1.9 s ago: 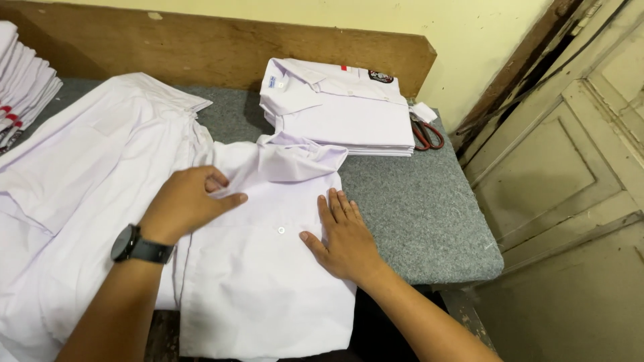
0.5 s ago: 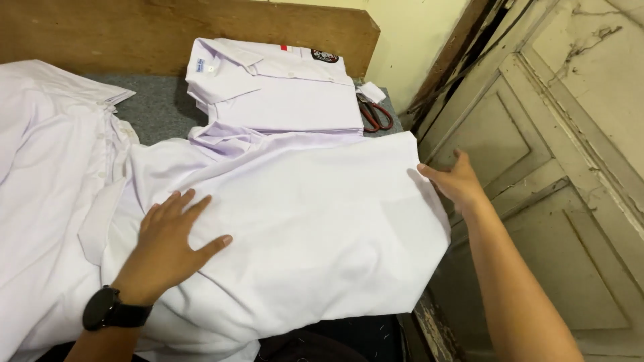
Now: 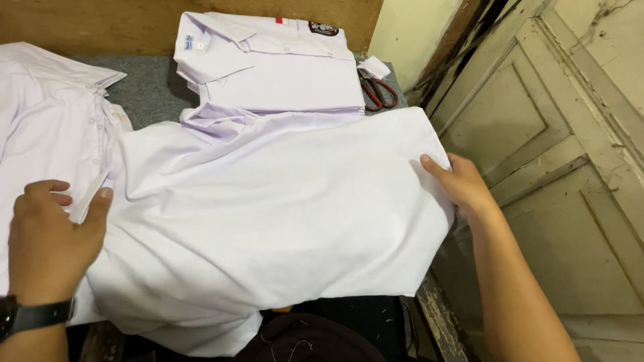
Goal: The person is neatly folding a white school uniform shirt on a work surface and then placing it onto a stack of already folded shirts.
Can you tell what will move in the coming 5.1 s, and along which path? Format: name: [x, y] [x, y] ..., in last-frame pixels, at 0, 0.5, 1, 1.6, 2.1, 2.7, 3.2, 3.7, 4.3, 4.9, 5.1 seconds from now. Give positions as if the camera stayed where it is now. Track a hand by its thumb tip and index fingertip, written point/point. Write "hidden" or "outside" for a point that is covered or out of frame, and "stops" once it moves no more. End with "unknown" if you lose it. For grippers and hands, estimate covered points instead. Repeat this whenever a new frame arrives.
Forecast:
white school uniform shirt: [274, 216] [278, 216] [272, 234] [270, 239] [264, 220] [276, 225] [280, 232] [282, 224] [272, 215] [267, 220] [265, 225]
left hand: [99, 201]/[63, 194] [148, 309]/[137, 312] [112, 343]/[128, 327] outside/[118, 338] unknown
right hand: [426, 157]/[429, 164] [451, 254]/[440, 241] [461, 244]/[457, 246] [458, 286]/[452, 291] [448, 320]/[436, 309] [492, 268]/[485, 268] [399, 152]/[421, 142] [379, 127]/[391, 122] [404, 127]/[412, 149] [428, 167]/[440, 196] [427, 191]/[436, 212]

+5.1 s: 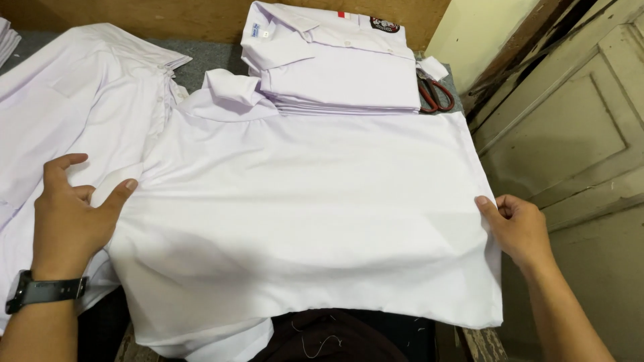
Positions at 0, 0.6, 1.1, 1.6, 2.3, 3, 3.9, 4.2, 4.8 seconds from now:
white school uniform shirt: [307, 213] [306, 205] [305, 217] [297, 207] [297, 207] [312, 192] [308, 182] stops
left hand: [132, 184]/[81, 162] [176, 321]/[174, 305] [158, 345]/[116, 322] [249, 162]/[245, 128] [289, 158]/[276, 126] [428, 155]/[391, 126] [398, 239]/[406, 242] [379, 236]/[391, 233] [369, 228]/[384, 226]
right hand: [479, 198]/[486, 221] [479, 297]/[471, 284] [486, 320]/[484, 328] [335, 184]/[342, 152] [413, 131]/[427, 103] [465, 204]/[441, 194] [448, 268]/[438, 262] [457, 252]/[438, 259] [445, 273]/[424, 259]

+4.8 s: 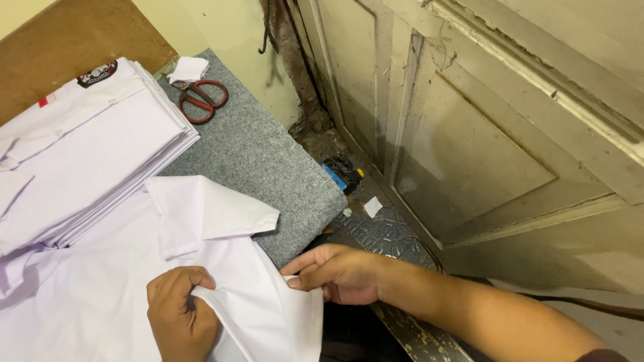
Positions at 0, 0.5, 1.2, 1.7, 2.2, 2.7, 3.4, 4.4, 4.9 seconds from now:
white school uniform shirt: [116, 302] [115, 302] [120, 304] [115, 297] [143, 299] [98, 305] [132, 294] [153, 294] [150, 292]
left hand: [194, 306]/[210, 289] [205, 311]/[217, 289] [207, 198]/[213, 184] [268, 190]/[272, 185] [174, 155]/[187, 145] [196, 245]/[159, 187] [214, 104]/[214, 103] [234, 121]/[244, 121] [230, 121]/[225, 105]
right hand: [293, 286]/[278, 280] [302, 234]/[300, 213] [306, 196]/[300, 192] [297, 192]/[295, 181] [299, 184]/[306, 173] [227, 233]/[228, 223] [332, 324]/[333, 317] [369, 281]/[396, 303] [350, 276]/[356, 267]

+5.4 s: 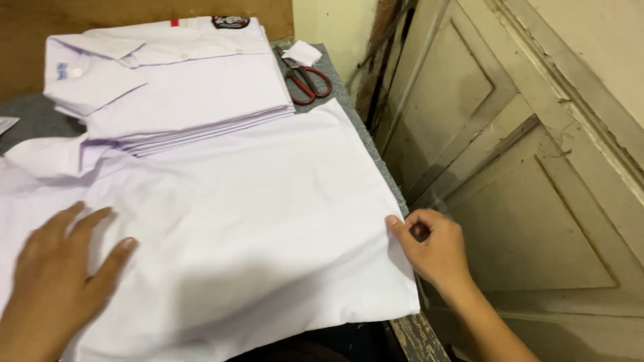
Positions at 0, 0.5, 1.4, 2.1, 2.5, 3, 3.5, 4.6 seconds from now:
white school uniform shirt: [186, 236] [220, 237] [220, 237] [224, 232] [225, 237] [225, 238] [223, 239] [211, 234]
left hand: [129, 246]/[109, 210] [134, 254]/[94, 221] [232, 191]/[216, 140] [196, 155]/[184, 135] [170, 160]/[177, 159] [174, 168]/[180, 166] [176, 178]/[181, 172] [163, 168]/[171, 154]
right hand: [390, 220]/[406, 239] [300, 165]/[305, 135] [282, 148]/[285, 105] [338, 104]/[341, 102] [352, 145]/[350, 141] [351, 144]/[351, 139] [342, 150]/[347, 148] [329, 122]/[332, 121]

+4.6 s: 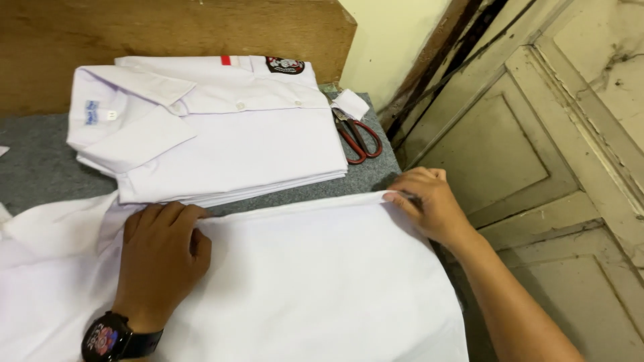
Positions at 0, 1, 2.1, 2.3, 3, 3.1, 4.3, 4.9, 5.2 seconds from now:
white school uniform shirt: [231, 307] [217, 331] stops
left hand: [193, 238]/[202, 219] [211, 290]/[174, 229] [246, 344]/[224, 285] [246, 341]/[224, 285] [244, 344]/[223, 287] [242, 348]/[224, 290] [235, 299]/[213, 275] [270, 273]/[243, 218] [270, 272]/[243, 215]
right hand: [386, 198]/[386, 195] [339, 227]/[365, 184] [282, 184]/[285, 188] [283, 181]/[286, 184] [465, 213]/[496, 190] [416, 211]/[426, 191] [358, 225]/[352, 215] [275, 221]/[273, 217] [341, 203]/[349, 206]

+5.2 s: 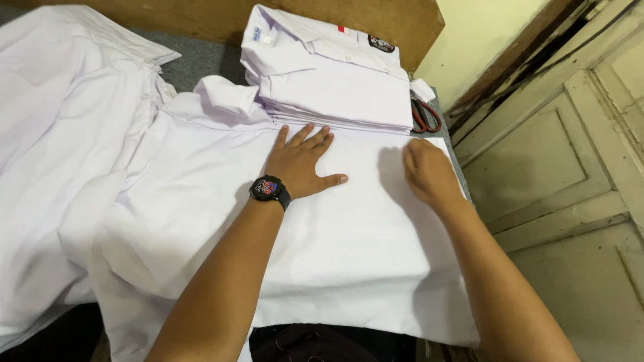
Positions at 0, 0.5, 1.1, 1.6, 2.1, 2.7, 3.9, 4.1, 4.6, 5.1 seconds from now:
left hand: [346, 177]/[331, 137] [241, 153]/[227, 130] [226, 171]/[211, 122] [248, 163]/[216, 126] [414, 261]/[404, 221] [443, 299]/[426, 220] [422, 259]/[434, 232] [410, 282]/[411, 272] [370, 317]/[355, 290] [376, 332]/[378, 318]
right hand: [405, 150]/[409, 158] [356, 158]/[346, 147] [238, 147]/[242, 146] [437, 189]/[431, 200] [511, 274]/[514, 261] [522, 244]/[510, 262] [484, 257]/[480, 263] [511, 270]/[532, 256] [443, 307]/[439, 302] [391, 320]/[388, 301]

